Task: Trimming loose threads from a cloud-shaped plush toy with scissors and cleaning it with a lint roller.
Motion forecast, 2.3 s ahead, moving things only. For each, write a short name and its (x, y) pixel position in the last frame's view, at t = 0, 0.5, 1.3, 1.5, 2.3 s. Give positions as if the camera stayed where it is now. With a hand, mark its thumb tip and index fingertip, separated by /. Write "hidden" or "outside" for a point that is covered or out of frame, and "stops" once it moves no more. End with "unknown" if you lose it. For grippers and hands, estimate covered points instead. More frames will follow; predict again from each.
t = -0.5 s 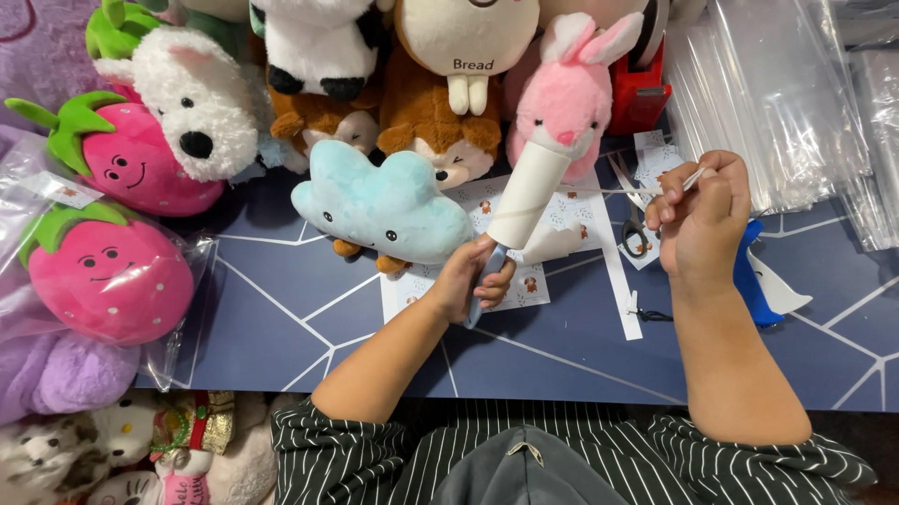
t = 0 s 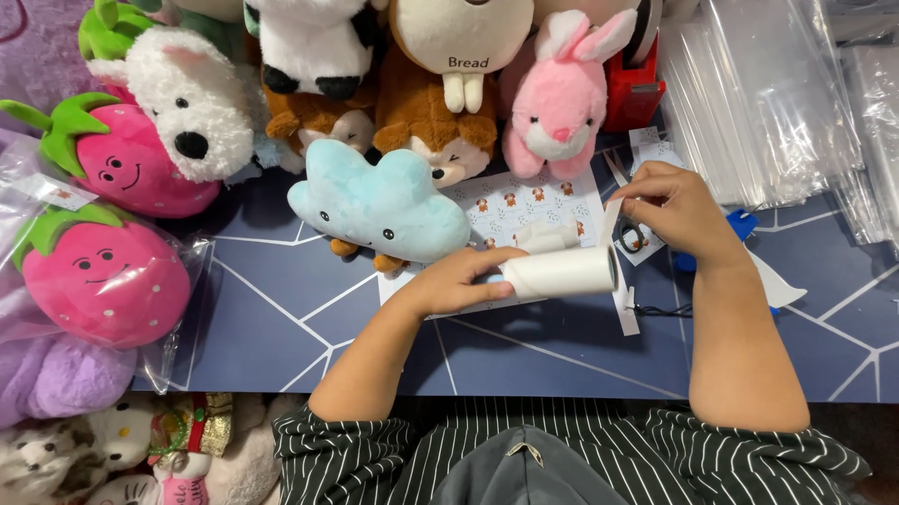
white lint roller with blue handle: (552, 274) (557, 247) (491, 172) (498, 173) (482, 168)
curled used lint sheet: (545, 237) (541, 238) (535, 240) (556, 218) hidden
narrow torn strip of lint paper: (611, 220) (639, 199) hidden hidden hidden
left hand: (511, 290)/(531, 263) (518, 275)/(531, 225) (481, 230)/(455, 182) (482, 232)/(455, 185) (472, 232)/(454, 191)
right hand: (622, 204)/(610, 200) (641, 177)/(630, 186) (543, 256)/(533, 224) (560, 225)/(554, 215) unknown

